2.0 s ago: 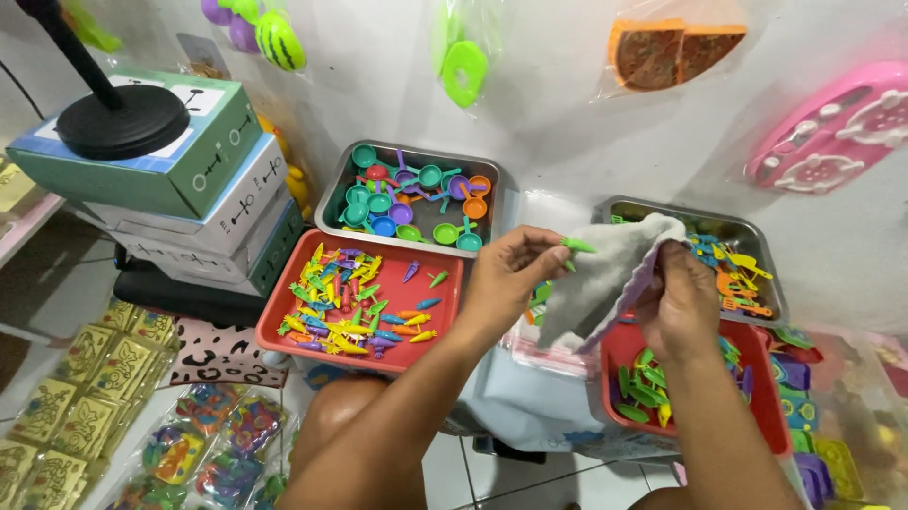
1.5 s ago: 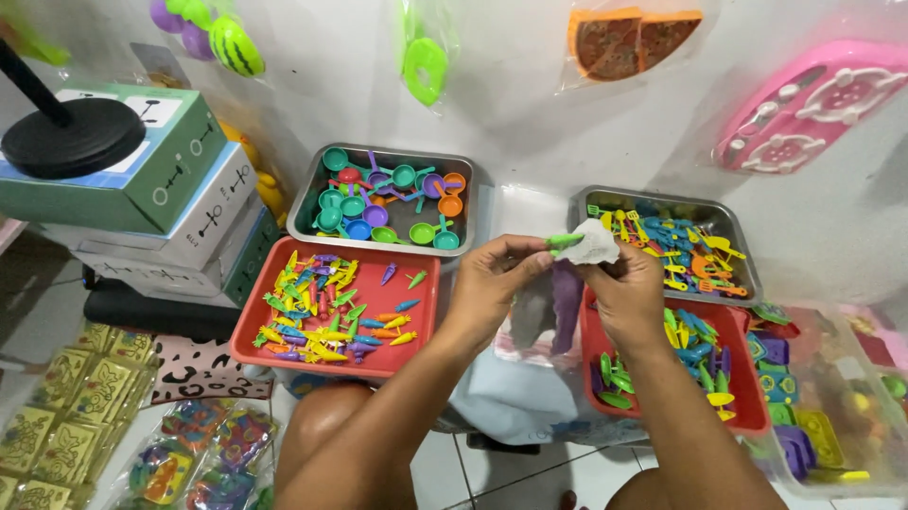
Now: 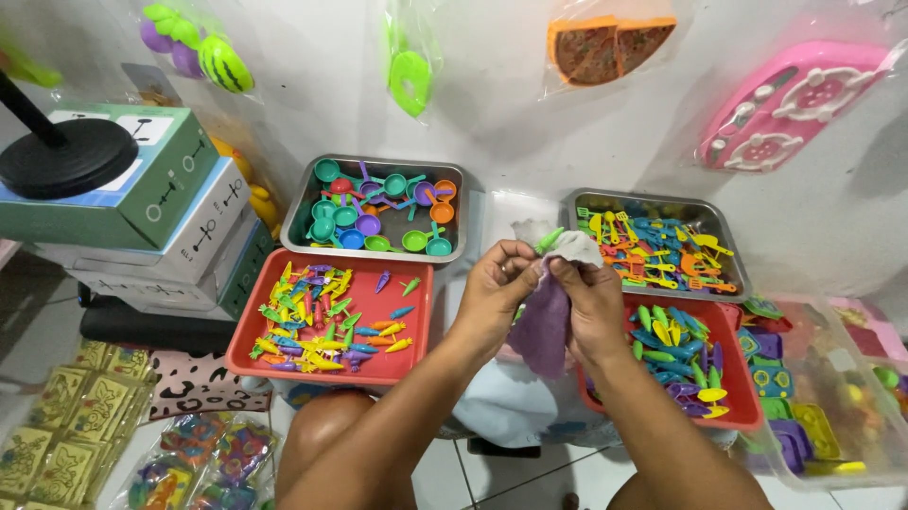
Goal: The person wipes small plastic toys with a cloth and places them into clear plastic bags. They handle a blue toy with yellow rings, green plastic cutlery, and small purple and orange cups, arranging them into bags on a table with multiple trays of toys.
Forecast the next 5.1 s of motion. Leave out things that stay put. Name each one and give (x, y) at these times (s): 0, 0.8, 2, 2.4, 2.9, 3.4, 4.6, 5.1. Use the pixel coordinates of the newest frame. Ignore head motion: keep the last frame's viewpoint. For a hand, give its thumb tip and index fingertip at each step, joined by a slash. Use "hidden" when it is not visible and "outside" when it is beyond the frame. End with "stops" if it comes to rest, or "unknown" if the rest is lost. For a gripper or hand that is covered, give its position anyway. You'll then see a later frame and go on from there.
grey and purple cloth: (550, 300) (580, 264) (387, 195) (422, 210) (539, 293) (520, 306) (496, 264) (525, 310)
small green toy vegetable: (549, 239) hidden (505, 300) (505, 300) hidden hidden hidden hidden
small green toy vegetable: hidden hidden (606, 337) (609, 336) (589, 255) (559, 267) (556, 259) (553, 284)
left hand: (547, 267)/(535, 256) (524, 303)/(521, 222) (358, 181)/(369, 180) (413, 185)/(424, 190) (524, 268)/(538, 273) (523, 312)/(540, 294) (487, 281)/(492, 296) (532, 294)/(524, 295)
right hand: (548, 249)/(560, 271) (601, 244)/(608, 255) (617, 352)/(617, 352) (612, 330)/(620, 330) (624, 247)/(615, 224) (577, 258)/(567, 247) (563, 266)/(575, 249) (549, 279)/(551, 264)

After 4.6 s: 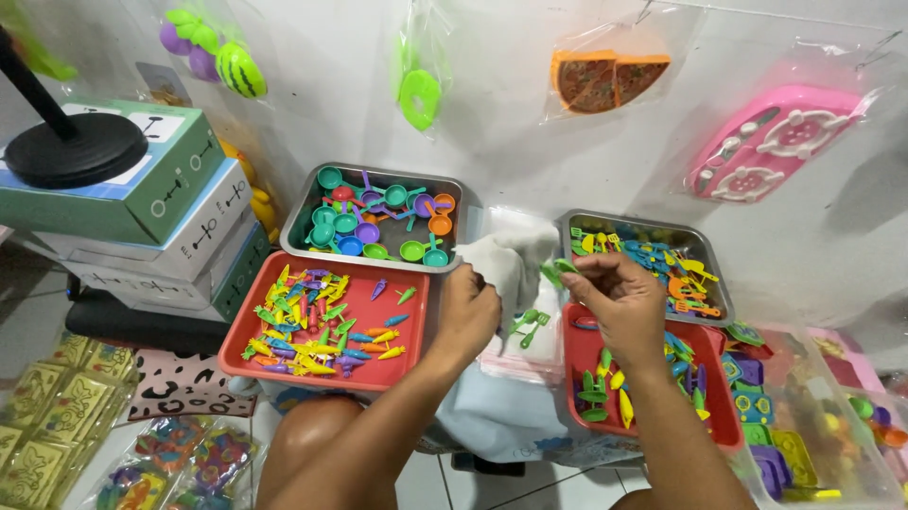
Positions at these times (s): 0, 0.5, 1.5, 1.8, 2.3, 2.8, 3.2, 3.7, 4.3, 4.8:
grey and purple cloth: (499, 272) (527, 318) (560, 332) (541, 354) (539, 317) (559, 282) (538, 292) (544, 287) (535, 282) (540, 291)
small green toy vegetable: (558, 271) (553, 295) (562, 310) (565, 314) hidden hidden hidden hidden hidden hidden
left hand: (490, 289)/(495, 303) (533, 303)/(526, 304) (509, 253)/(524, 271) (555, 335)/(557, 309) (544, 285)/(545, 284) (544, 289)/(558, 303) (502, 268)/(503, 284) (510, 272)/(507, 258) (496, 274)/(500, 247) (491, 262)/(488, 251)
right hand: (565, 277)/(577, 262) (550, 289)/(552, 275) (600, 314)/(591, 305) (571, 325)/(562, 311) (547, 362)/(558, 265) (573, 267)/(561, 280) (583, 274)/(571, 279) (580, 271)/(580, 258) (567, 296)/(575, 256) (581, 273)/(577, 266)

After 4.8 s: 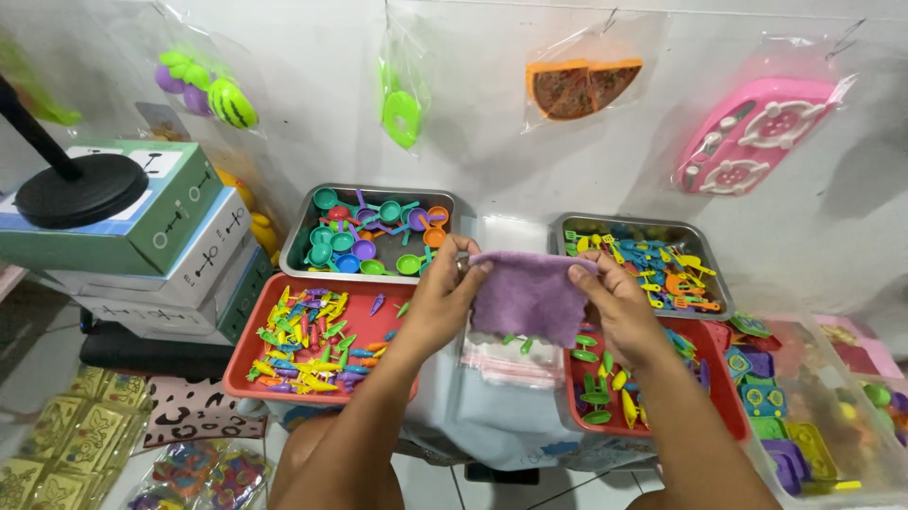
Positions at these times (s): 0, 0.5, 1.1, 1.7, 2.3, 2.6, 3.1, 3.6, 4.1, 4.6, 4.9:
grey and purple cloth: (531, 296) (587, 279) (566, 227) stops
clear plastic bag: (514, 248) (514, 248) (514, 248) (514, 248) (520, 288) (516, 287) (517, 287) (505, 296) (542, 260) (549, 231) (541, 231)
left hand: (482, 271)/(479, 260) (498, 280)/(482, 253) (471, 328)/(505, 322) (498, 377)/(502, 356) (506, 345)/(497, 347) (513, 352)/(505, 344) (507, 331)/(502, 321) (494, 321)/(499, 298) (513, 308)/(511, 300) (540, 267)/(549, 237) (526, 224)/(534, 214)
right hand: (574, 276)/(569, 269) (590, 268)/(592, 250) (546, 354)/(540, 339) (534, 365)/(541, 364) (541, 359)/(536, 352) (530, 368)/(539, 347) (531, 343)/(527, 339) (533, 310)/(528, 302) (592, 241)/(591, 230) (590, 228)/(587, 221) (572, 234)/(625, 168)

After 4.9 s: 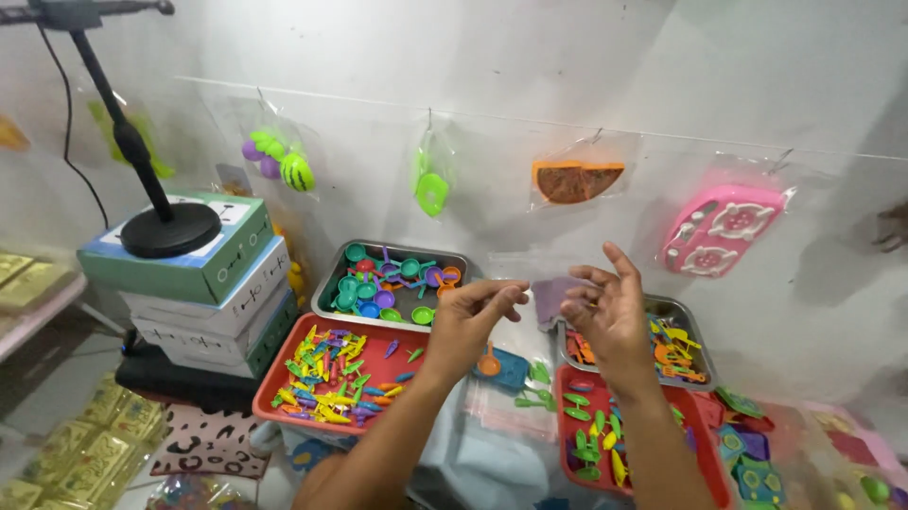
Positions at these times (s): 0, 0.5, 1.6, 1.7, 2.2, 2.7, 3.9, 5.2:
blue toy stove with yellow rings: (504, 368) (504, 368) (504, 368) (504, 368) (500, 355) (527, 338) (565, 282) (541, 301)
clear plastic bag: (533, 297) (547, 285) (476, 272) (448, 252) (446, 258) (432, 255) (495, 309) (503, 329)
left hand: (521, 291)/(528, 283) (541, 326)/(539, 297) (478, 294)/(475, 292) (458, 275)/(455, 271) (458, 280)/(457, 278) (441, 274)/(441, 269) (507, 329)/(503, 321) (515, 338)/(511, 313)
right hand: (561, 301)/(606, 248) (557, 303)/(544, 288) (504, 376)/(494, 347) (532, 334)/(522, 314) (499, 387)/(507, 332) (540, 352)/(534, 343) (574, 301)/(581, 283) (554, 306)/(558, 279)

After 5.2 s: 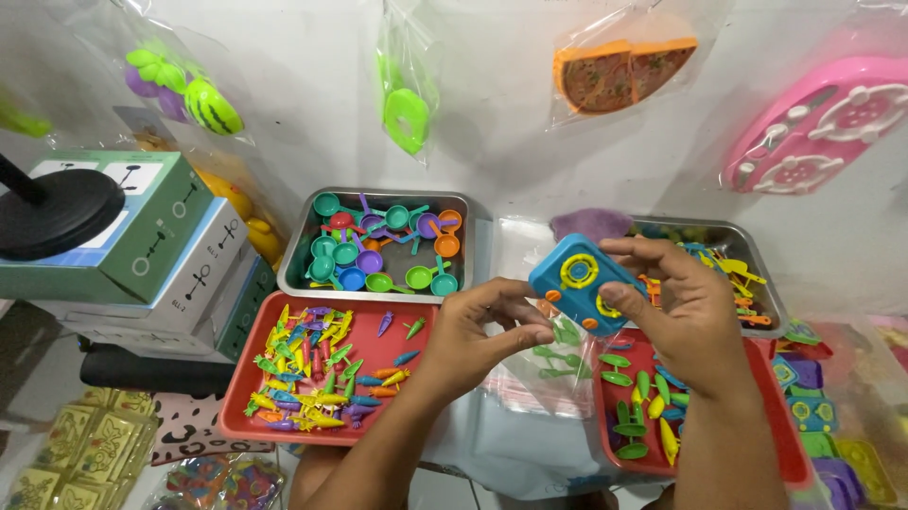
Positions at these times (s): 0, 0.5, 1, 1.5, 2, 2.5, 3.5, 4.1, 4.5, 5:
blue toy stove with yellow rings: (587, 285) (591, 283) (587, 285) (593, 280) (585, 280) (570, 287) (574, 303) (570, 307) (561, 296) (546, 302)
clear plastic bag: (542, 351) (545, 356) (545, 352) (546, 356) (550, 342) (560, 339) (564, 317) (556, 331) (548, 327) (539, 334)
left hand: (553, 336)/(545, 299) (552, 333)/(542, 290) (557, 337)/(551, 289) (557, 341)/(549, 284) (553, 324)/(550, 285) (554, 310)/(550, 287) (546, 320)/(551, 292) (545, 320)/(553, 285) (534, 311)/(539, 273) (526, 290)/(532, 269)
right hand: (604, 287)/(609, 248) (605, 281)/(609, 249) (598, 283)/(602, 248) (606, 277)/(614, 243) (601, 276)/(607, 245) (583, 287)/(589, 252) (586, 303)/(584, 281) (583, 302)/(573, 283) (572, 304)/(575, 271) (553, 324)/(556, 263)

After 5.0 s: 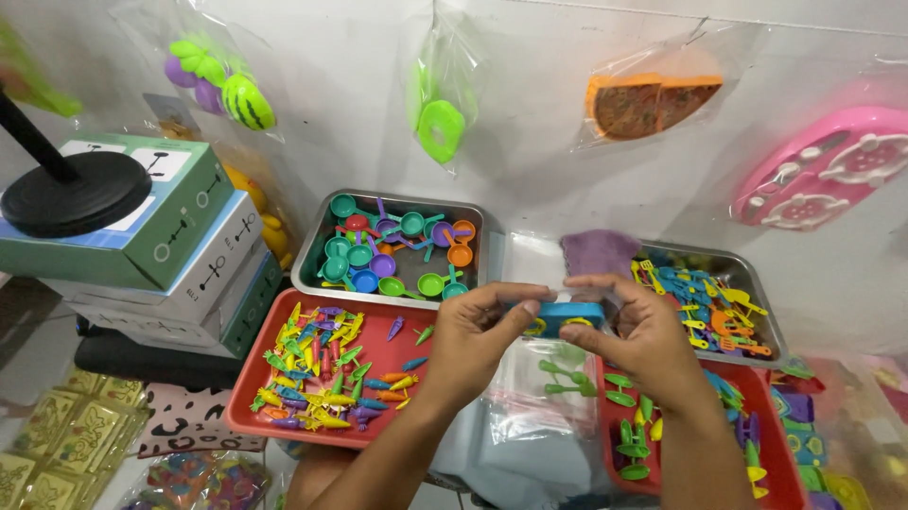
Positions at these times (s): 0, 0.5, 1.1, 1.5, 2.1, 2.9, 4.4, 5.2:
blue toy stove with yellow rings: (559, 319) (548, 324) (560, 318) (569, 322) (565, 325) (549, 335) (577, 331) (582, 331)
clear plastic bag: (549, 350) (542, 353) (550, 334) (560, 336) (560, 333) (549, 320) (607, 295) (615, 295)
left hand: (540, 306)/(547, 286) (524, 299)/(537, 281) (542, 362)/(543, 257) (552, 337)/(551, 305) (549, 311)/(552, 289) (541, 310)/(543, 299) (570, 358)/(570, 334) (572, 360)/(575, 337)
right hand: (562, 341)/(568, 282) (568, 335)/(602, 278) (581, 326)/(591, 302) (609, 316)/(617, 310) (584, 323)/(588, 295) (563, 329)/(564, 309) (606, 335)/(607, 309) (616, 312)/(610, 298)

